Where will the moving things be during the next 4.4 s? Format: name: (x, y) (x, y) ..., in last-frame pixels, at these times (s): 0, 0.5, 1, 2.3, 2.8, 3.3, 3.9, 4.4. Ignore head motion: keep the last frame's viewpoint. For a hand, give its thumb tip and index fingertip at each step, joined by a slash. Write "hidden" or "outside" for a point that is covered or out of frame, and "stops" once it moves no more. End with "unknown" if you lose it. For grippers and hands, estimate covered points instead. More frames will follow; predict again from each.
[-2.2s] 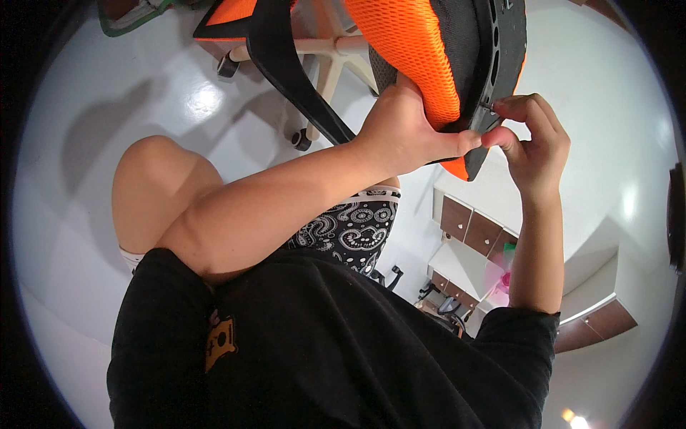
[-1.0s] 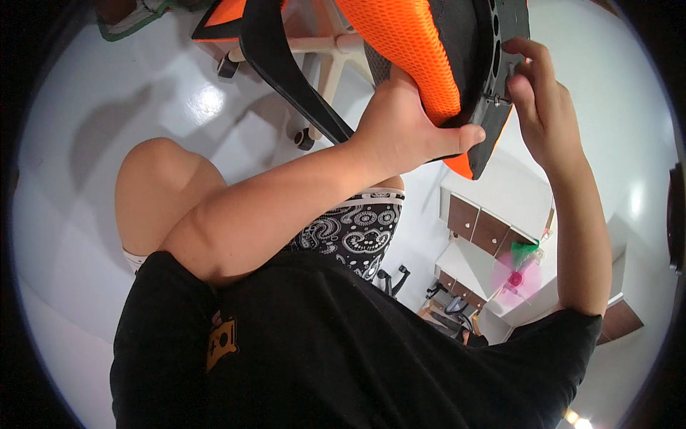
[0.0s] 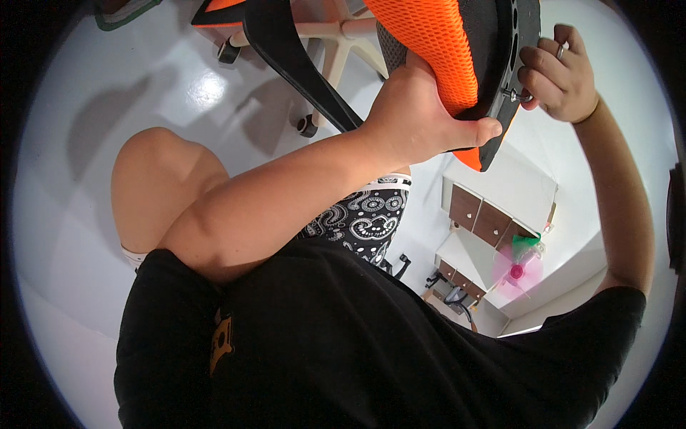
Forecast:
L-shaped metal hex key: (525, 98) (515, 99) (519, 128) (522, 85) (526, 105) (521, 100) (521, 106) (526, 110)
left hand: (491, 135)/(456, 60) (483, 132)/(458, 73) (481, 135)/(460, 77) (483, 129)/(459, 62) (489, 135)/(463, 64) (485, 131)/(459, 64) (494, 137)/(461, 69) (493, 127)/(453, 57)
right hand: (516, 94)/(526, 69) (514, 106)/(509, 114) (523, 136)/(519, 113) (522, 105)/(520, 83) (521, 79)/(521, 83) (513, 94)/(522, 77) (516, 100)/(518, 110) (531, 137)/(537, 96)

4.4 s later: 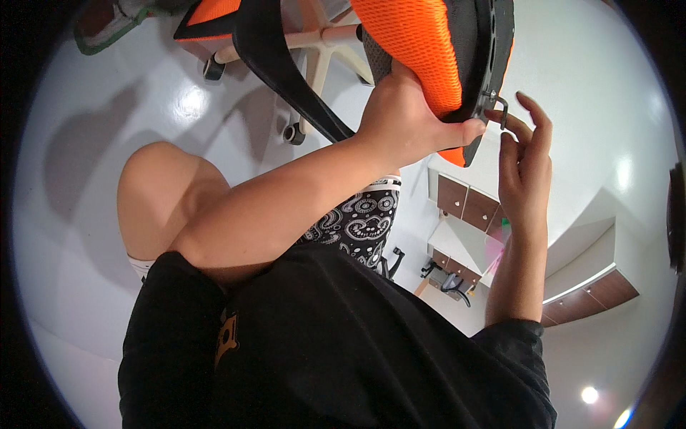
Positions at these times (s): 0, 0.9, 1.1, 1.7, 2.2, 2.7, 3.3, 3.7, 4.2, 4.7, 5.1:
L-shaped metal hex key: (505, 110) (480, 133) (472, 140) (485, 120) (498, 100) (510, 125) (521, 153) (527, 170) (517, 153) (512, 144) (508, 136)
silver bolt: (492, 95) hidden hidden hidden (491, 111) (517, 172) (516, 173) (515, 165) (510, 147) (504, 126) (497, 124)
orange and black chair seat with armrests: (456, 48) (467, 6) (487, 14) (459, 2) (467, 27) (512, 65) (511, 83) (522, 116) (508, 104) (487, 106) (496, 19)
left hand: (474, 130)/(434, 66) (442, 109)/(419, 47) (451, 121)/(427, 54) (421, 150)/(397, 49) (456, 142)/(411, 51) (492, 207)/(444, 64) (487, 224)/(448, 77) (501, 233)/(468, 94) (509, 212)/(456, 82) (499, 189)/(438, 68) (476, 158)/(425, 54)
right hand: (510, 135)/(515, 97) (482, 124)/(480, 105) (471, 135)/(481, 117) (452, 63)/(470, 87) (512, 132)/(515, 115) (541, 163)/(542, 157) (531, 148)/(541, 157) (508, 168)/(533, 160) (522, 161)/(516, 163) (526, 150)/(513, 142) (525, 178)/(510, 156)

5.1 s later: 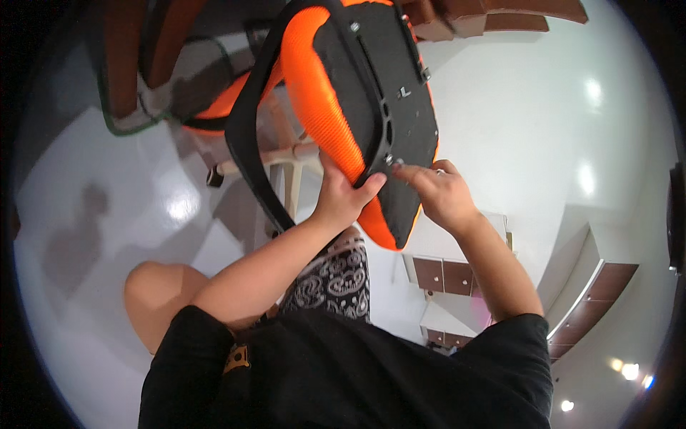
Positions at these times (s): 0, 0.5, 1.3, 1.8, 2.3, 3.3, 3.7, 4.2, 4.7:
L-shaped metal hex key: (398, 164) (394, 163) (382, 188) (379, 165) (374, 141) (413, 167) hidden hidden hidden
silver bolt: (389, 160) (383, 159) hidden hidden (377, 156) (404, 167) (397, 164) (388, 160) (378, 155)
orange and black chair seat with armrests: (372, 107) (371, 107) (369, 110) (361, 108) (359, 119) (380, 133) (383, 115) (389, 136) (395, 142)
left hand: (380, 180)/(345, 137) (371, 180)/(341, 144) (352, 185)/(337, 145) (367, 175)/(335, 134) (371, 181)/(332, 134) (399, 206)/(354, 151) (356, 170)/(356, 171) (331, 141)/(311, 136) (338, 141)/(333, 140)
right hand: (419, 184)/(401, 173) (407, 172)/(395, 173) (380, 189)/(382, 177) (371, 127)/(383, 112) (393, 158)/(383, 150) (401, 167)/(409, 157) (372, 166)/(367, 154) (365, 156)/(370, 160) (371, 175)/(381, 164)

